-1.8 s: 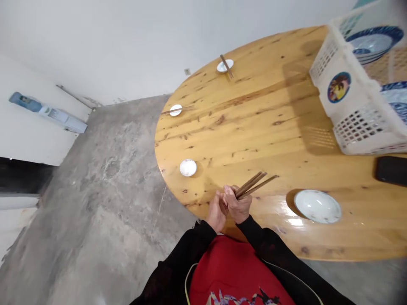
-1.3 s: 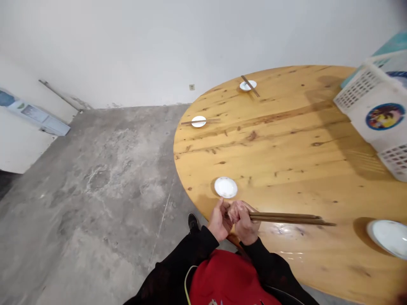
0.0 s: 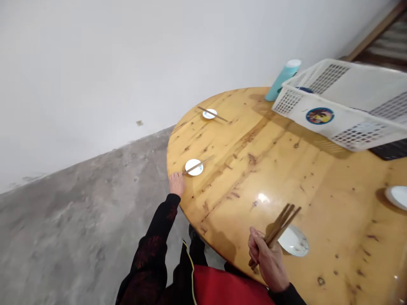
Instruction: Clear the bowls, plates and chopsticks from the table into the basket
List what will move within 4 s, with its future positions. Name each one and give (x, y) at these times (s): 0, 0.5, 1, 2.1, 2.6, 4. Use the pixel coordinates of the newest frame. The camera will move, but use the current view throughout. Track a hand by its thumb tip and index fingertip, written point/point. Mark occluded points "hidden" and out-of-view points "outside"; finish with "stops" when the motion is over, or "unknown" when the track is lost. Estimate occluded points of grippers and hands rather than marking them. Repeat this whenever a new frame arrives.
bundle of wooden chopsticks: (275, 235) (246, 186) (266, 185) hidden (240, 161) (243, 179)
pair of wooden chopsticks: (212, 114) (212, 114) (212, 114) (213, 113) (224, 149) hidden
left hand: (180, 179)/(183, 177) (229, 216)/(229, 218) (230, 206)/(220, 200) (210, 110)/(211, 112) (225, 154)/(219, 159) (189, 163)/(187, 163)
right hand: (250, 227)/(255, 248) (234, 187)/(233, 199) (247, 183)/(249, 196) unknown

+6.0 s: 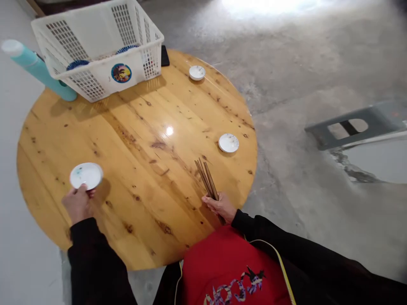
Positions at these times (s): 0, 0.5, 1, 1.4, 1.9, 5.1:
bundle of wooden chopsticks: (210, 188) (308, 160) (372, 148) (354, 139) (355, 132) outside
small white dish: hidden (219, 152) (227, 141) (225, 143) (224, 143) hidden
right hand: (199, 194)/(204, 200) (276, 173)/(271, 180) (322, 160)/(312, 167) (311, 152)/(299, 161) (313, 145)/(300, 157) (202, 3)/(201, 15)

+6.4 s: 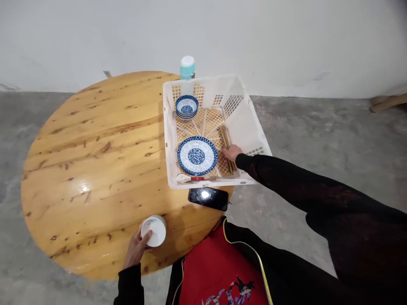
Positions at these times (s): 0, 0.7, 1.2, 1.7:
bundle of wooden chopsticks: (227, 149) hidden hidden (211, 166)

